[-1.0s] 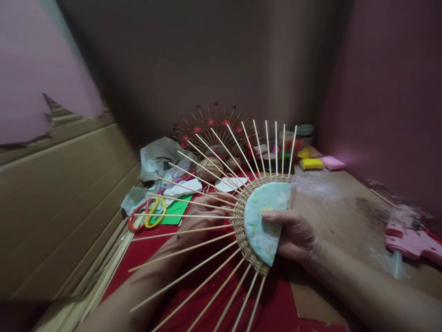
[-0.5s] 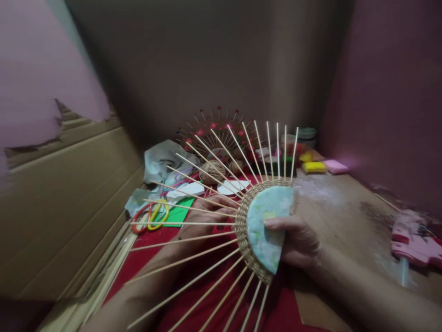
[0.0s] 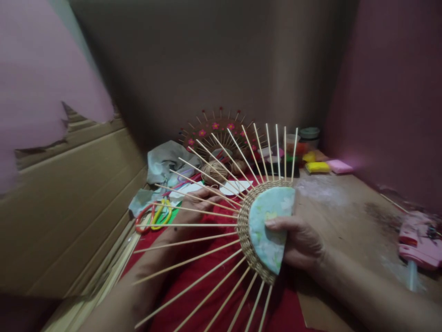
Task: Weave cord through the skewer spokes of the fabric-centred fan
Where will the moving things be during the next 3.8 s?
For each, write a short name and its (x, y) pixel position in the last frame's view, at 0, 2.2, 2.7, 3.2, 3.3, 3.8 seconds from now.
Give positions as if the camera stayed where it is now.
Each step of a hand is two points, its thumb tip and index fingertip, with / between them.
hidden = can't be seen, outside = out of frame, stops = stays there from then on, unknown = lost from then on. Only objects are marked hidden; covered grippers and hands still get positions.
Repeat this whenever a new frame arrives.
fabric-centred fan with skewer spokes: (251, 223) (251, 227) (251, 225) (261, 194) (262, 192) (261, 190)
right hand: (269, 228)/(258, 216) (272, 232)/(259, 219) (272, 231)/(257, 216) (268, 206)/(266, 190) (269, 204)/(267, 187) (261, 209)/(259, 186)

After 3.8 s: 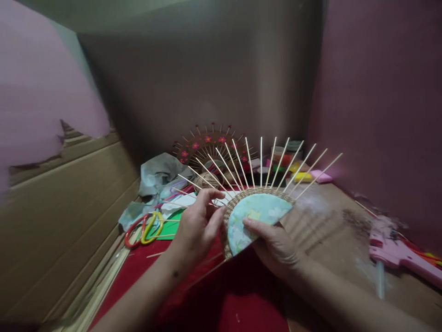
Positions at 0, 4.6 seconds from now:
fabric-centred fan with skewer spokes: (247, 201) (234, 252)
left hand: (226, 211)/(226, 199) (221, 234)/(222, 240)
right hand: (247, 219)/(246, 198) (241, 225)/(244, 225)

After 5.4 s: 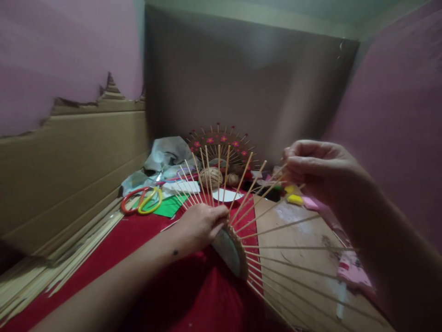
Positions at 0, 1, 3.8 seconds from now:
fabric-centred fan with skewer spokes: (235, 242) (235, 241) (240, 250)
thin jute weaving cord: (266, 186) (239, 209) (259, 223)
left hand: (225, 221)/(223, 226) (226, 222)/(224, 225) (231, 237)/(246, 214)
right hand: (288, 162)/(294, 166) (253, 222)/(240, 209) (261, 240)/(260, 246)

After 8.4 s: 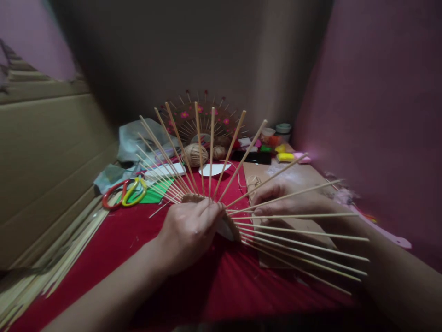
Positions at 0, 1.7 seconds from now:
left hand: (219, 216)/(219, 217) (222, 207)/(223, 205)

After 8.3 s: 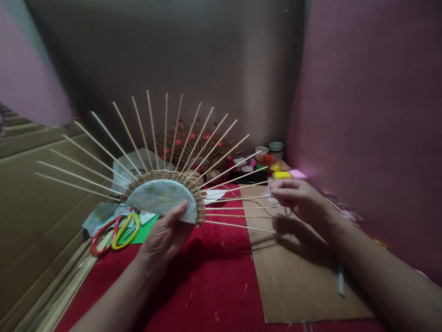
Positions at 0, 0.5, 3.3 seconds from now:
fabric-centred fan with skewer spokes: (164, 182) (162, 181) (199, 200)
left hand: (187, 205)/(187, 198) (187, 206)/(184, 197) (214, 223)/(216, 218)
right hand: (274, 192)/(276, 194) (277, 193)/(275, 185) unknown

